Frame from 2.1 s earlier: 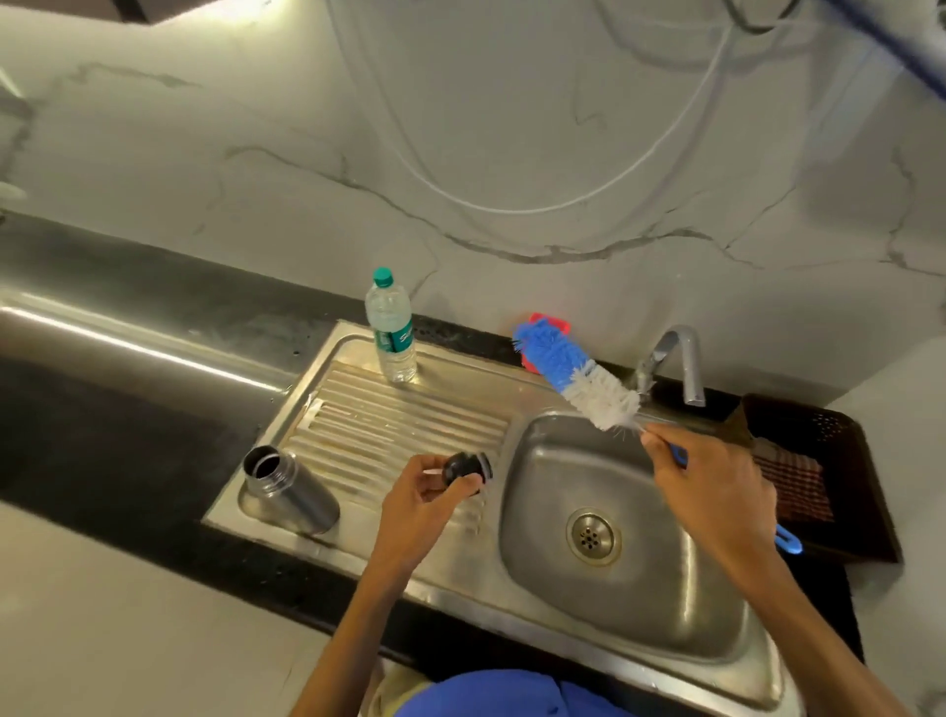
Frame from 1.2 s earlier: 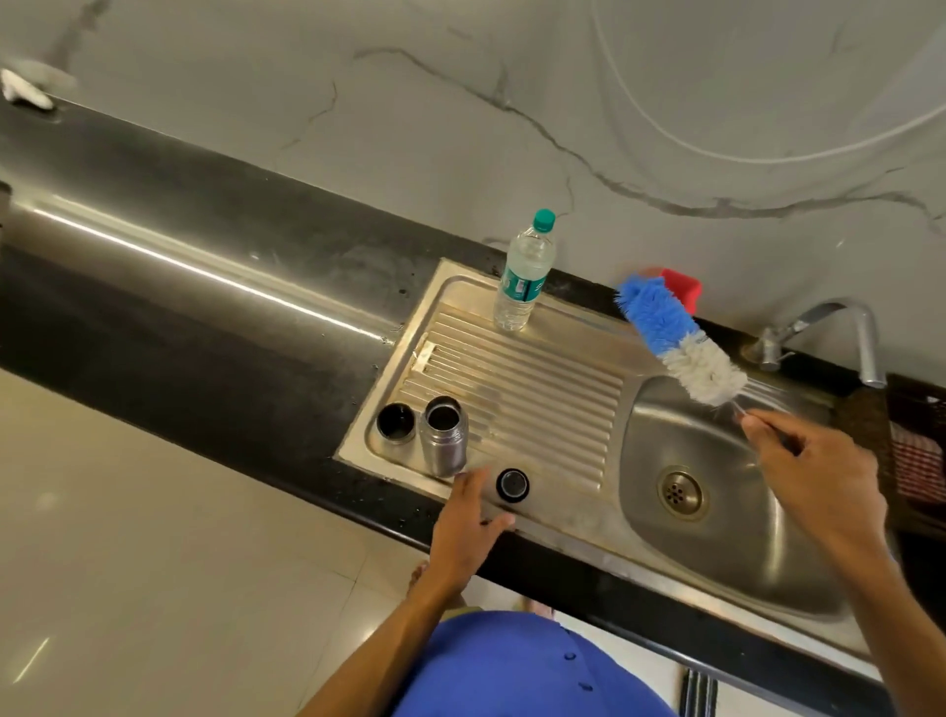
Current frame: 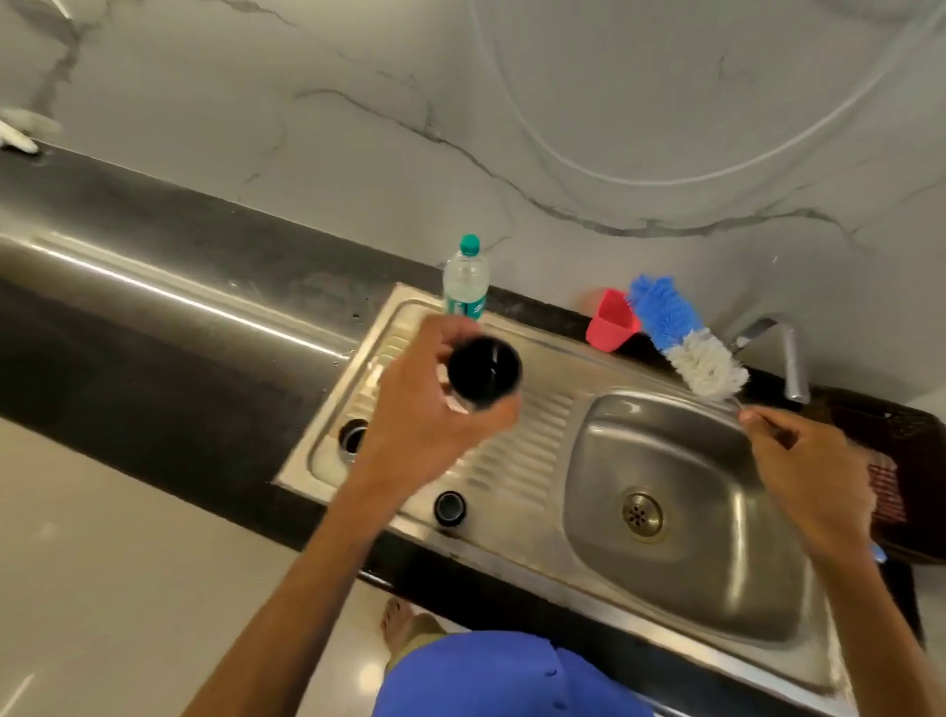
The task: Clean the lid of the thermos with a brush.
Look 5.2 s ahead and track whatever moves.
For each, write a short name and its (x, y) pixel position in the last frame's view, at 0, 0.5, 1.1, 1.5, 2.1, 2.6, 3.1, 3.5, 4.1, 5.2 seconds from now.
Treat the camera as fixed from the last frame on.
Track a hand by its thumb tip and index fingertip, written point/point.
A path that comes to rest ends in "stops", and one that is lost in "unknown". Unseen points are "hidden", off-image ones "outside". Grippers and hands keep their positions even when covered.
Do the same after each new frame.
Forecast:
blue and white bottle brush: (707, 364) (731, 298) (698, 284) (789, 285) (867, 348) (826, 389) (800, 372) (816, 368) (797, 367) (861, 408)
steel cup-shaped thermos lid: (482, 373) (662, 404) (637, 412) (626, 391) (674, 353) (695, 344) (681, 344) (685, 336) (677, 344) (688, 351)
left hand: (521, 409)/(482, 337) (692, 429)/(656, 384) (670, 438)/(643, 396) (653, 409)/(617, 377) (658, 317)/(689, 343) (691, 315)/(700, 334) (677, 304)/(689, 339) (699, 294)/(714, 326) (686, 308)/(691, 343) (703, 337)/(671, 342)
right hand: (744, 411)/(753, 419) (780, 310)/(787, 316) (742, 277)/(740, 263) (857, 276)/(865, 290) outside (938, 398)/outside (905, 420)/(874, 418) outside/(929, 371) (910, 424)/(892, 409) (943, 478)/(903, 459)

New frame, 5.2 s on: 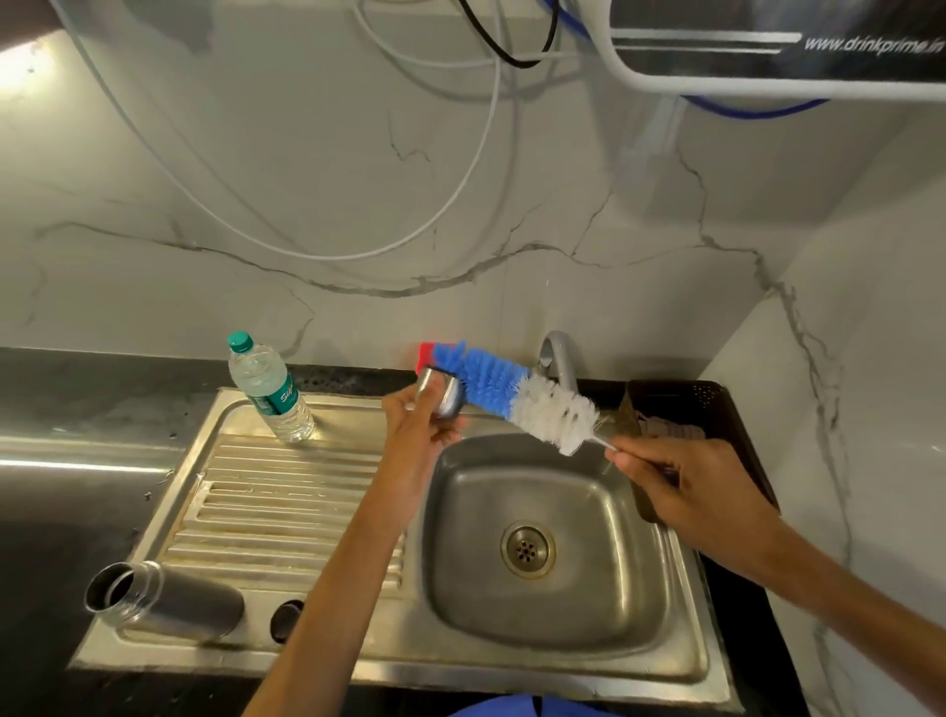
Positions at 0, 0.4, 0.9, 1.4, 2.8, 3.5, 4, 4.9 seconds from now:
blue and white bottle brush: (554, 412) (576, 419) (568, 425) (550, 421) (538, 428) (547, 416) (532, 435) (539, 434)
steel cup-shaped thermos lid: (440, 393) (441, 392) (453, 410) (489, 416) (464, 406) (487, 413) (470, 427) (479, 432)
left hand: (442, 379)/(434, 388) (431, 374)/(445, 389) (469, 406)/(473, 395) (496, 414)/(495, 412) (458, 410)/(466, 403) (515, 415)/(501, 410) (485, 427)/(484, 401) (496, 440)/(486, 430)
right hand: (620, 458)/(599, 448) (676, 462)/(652, 434) (627, 474)/(606, 455) (603, 485)/(592, 457) (582, 500)/(569, 472) (588, 491)/(576, 465) (587, 508)/(574, 476) (582, 501)/(573, 471)

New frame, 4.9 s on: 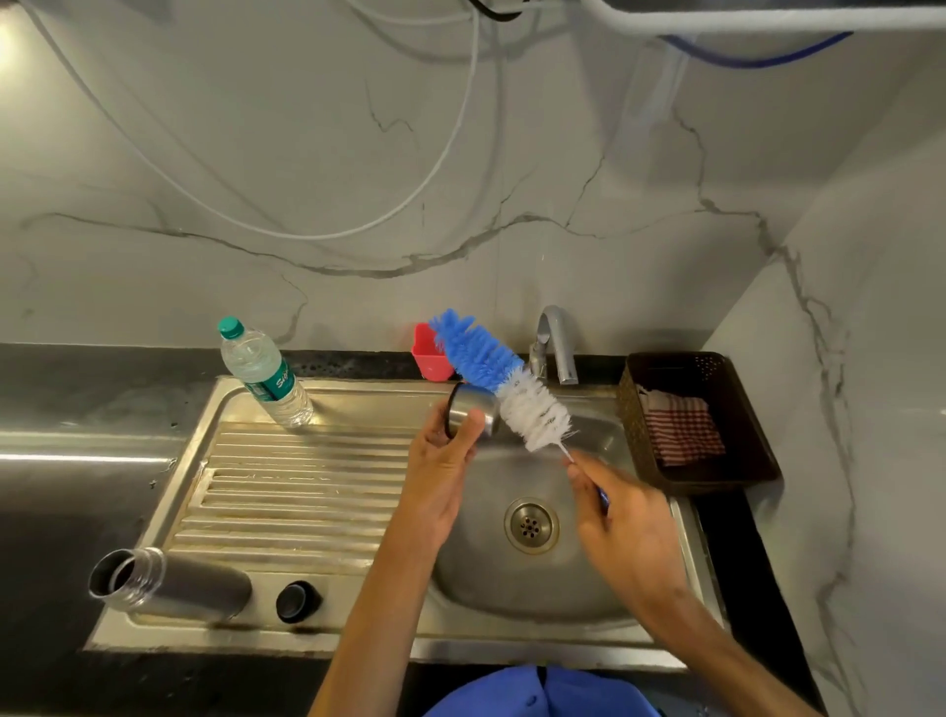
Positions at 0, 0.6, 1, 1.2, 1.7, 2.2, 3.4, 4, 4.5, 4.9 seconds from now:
blue and white bottle brush: (532, 409) (537, 401) (527, 410) (521, 427) (507, 430) (518, 420) (545, 444) (552, 446) (546, 453) (530, 491)
steel cup-shaped thermos lid: (471, 409) (490, 415) (474, 415) (464, 428) (442, 421) (460, 425) (486, 435) (525, 480) (474, 441) (421, 431)
left hand: (487, 417)/(479, 408) (513, 457)/(486, 399) (506, 450)/(473, 386) (477, 426)/(464, 396) (460, 428)/(454, 404) (466, 438)/(450, 406) (475, 426)/(488, 429) (539, 493)/(526, 473) (491, 443)/(476, 439) (419, 422)/(435, 438)
right hand: (577, 475)/(567, 446) (586, 471)/(577, 441) (584, 474)/(570, 442) (573, 495)/(569, 452) (558, 494)/(548, 461) (571, 478)/(561, 449) (580, 511)/(571, 479) (597, 508)/(586, 482) (585, 510)/(573, 487) (580, 538)/(564, 505)

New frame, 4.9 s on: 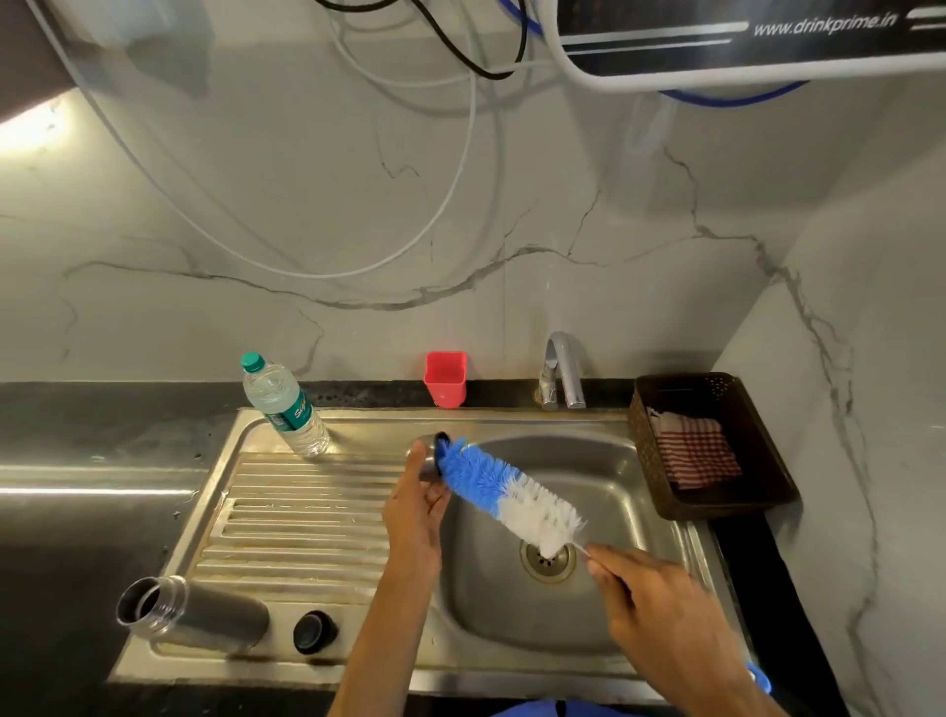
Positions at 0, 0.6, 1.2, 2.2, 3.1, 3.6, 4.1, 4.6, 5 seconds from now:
blue and white bottle brush: (540, 514) (534, 503) (551, 474) (568, 467) (557, 481) (545, 440) (470, 319) (445, 347) (439, 343)
steel cup-shaped thermos lid: (433, 457) (452, 456) (455, 448) (504, 451) (464, 461) (440, 487) (348, 482) (334, 491) (329, 496)
left hand: (431, 448)/(447, 464) (448, 442)/(453, 454) (453, 431)/(463, 441) (538, 482)/(511, 447) (495, 485)/(459, 454) (478, 502)/(443, 471) (382, 491)/(345, 460) (363, 498)/(326, 469) (358, 502)/(321, 475)
right hand: (591, 561)/(574, 529) (594, 534)/(580, 554) (661, 537)/(621, 492) (611, 517)/(595, 497) (606, 520)/(593, 495) (597, 481)/(586, 466) (514, 303)/(512, 310) (465, 311)/(464, 313) (458, 301)/(438, 296)

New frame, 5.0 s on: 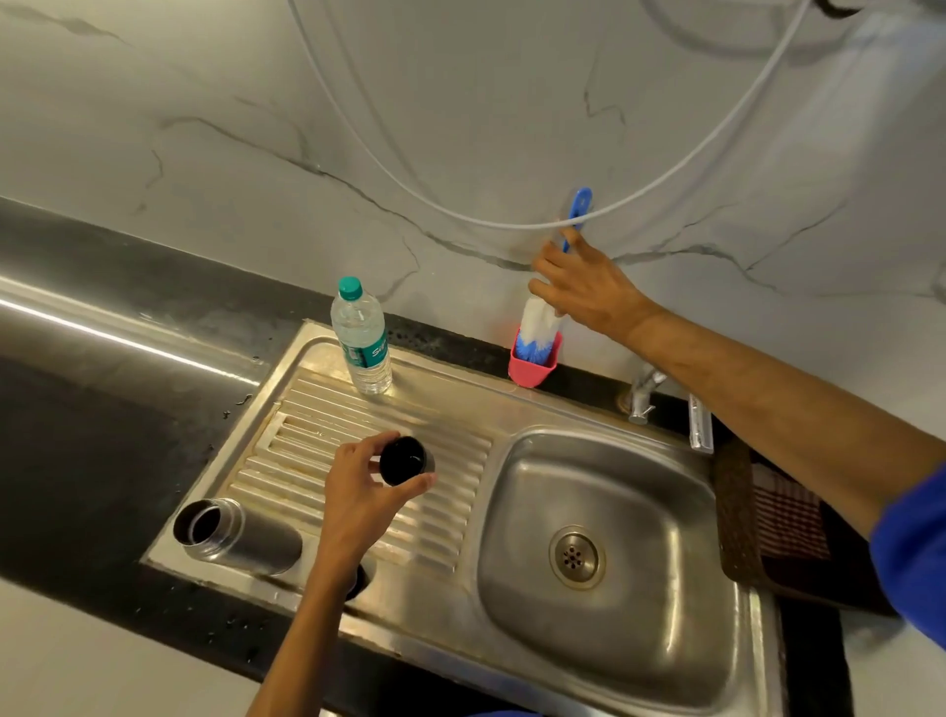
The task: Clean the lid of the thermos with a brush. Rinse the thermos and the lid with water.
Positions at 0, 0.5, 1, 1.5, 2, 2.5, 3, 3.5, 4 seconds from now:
steel cup-shaped thermos lid: (402, 461) (393, 493) (407, 553) (360, 546) (346, 547) (308, 550) stops
steel thermos body: (242, 537) (242, 537) (242, 537) (242, 537) (234, 521) (126, 500) (287, 514) (635, 615) (729, 611)
left hand: (432, 478)/(396, 434) (427, 509)/(386, 464) (429, 584)/(382, 524) (240, 639)/(221, 594) (248, 553)/(226, 501) (137, 531)/(104, 482) (294, 573)/(274, 473) (642, 668)/(601, 549) (657, 544)/(642, 524)
right hand: (588, 282)/(569, 270) (520, 376)/(523, 363) (413, 628)/(418, 542) (333, 592)/(356, 529) (319, 587)/(348, 532) (293, 588)/(309, 531) (260, 614)/(326, 494) (592, 648)/(636, 581) (706, 623)/(729, 574)

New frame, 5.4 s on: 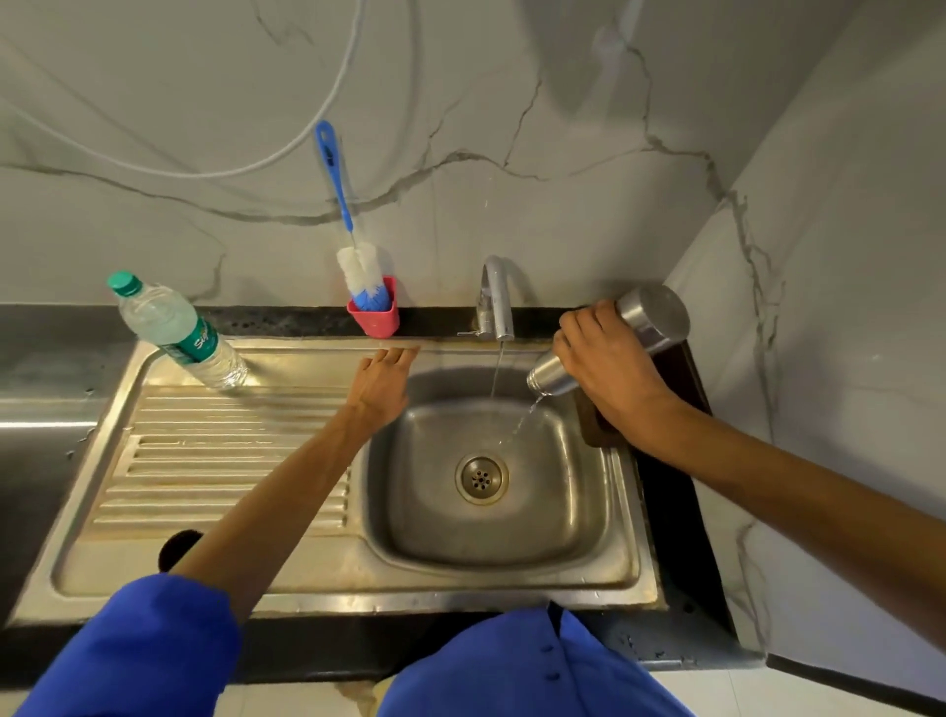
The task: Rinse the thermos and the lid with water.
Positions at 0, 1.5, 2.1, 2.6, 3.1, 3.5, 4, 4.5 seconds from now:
steel thermos body: (609, 340) (475, 407) (482, 392) (505, 366) (555, 350) (487, 372) (494, 386) (469, 393)
left hand: (398, 390)/(414, 344) (488, 435)/(467, 387) (467, 416)/(449, 409) (462, 385)/(482, 396) (497, 372)/(501, 383) (445, 383)/(457, 395) (497, 419)/(491, 409) (454, 421)/(464, 429)
right hand: (614, 365)/(587, 331) (464, 381)/(479, 376) (484, 354)/(502, 362) (496, 355)/(514, 335) (550, 333)/(584, 323) (476, 345)/(502, 347) (471, 354)/(498, 337) (445, 379)/(468, 359)

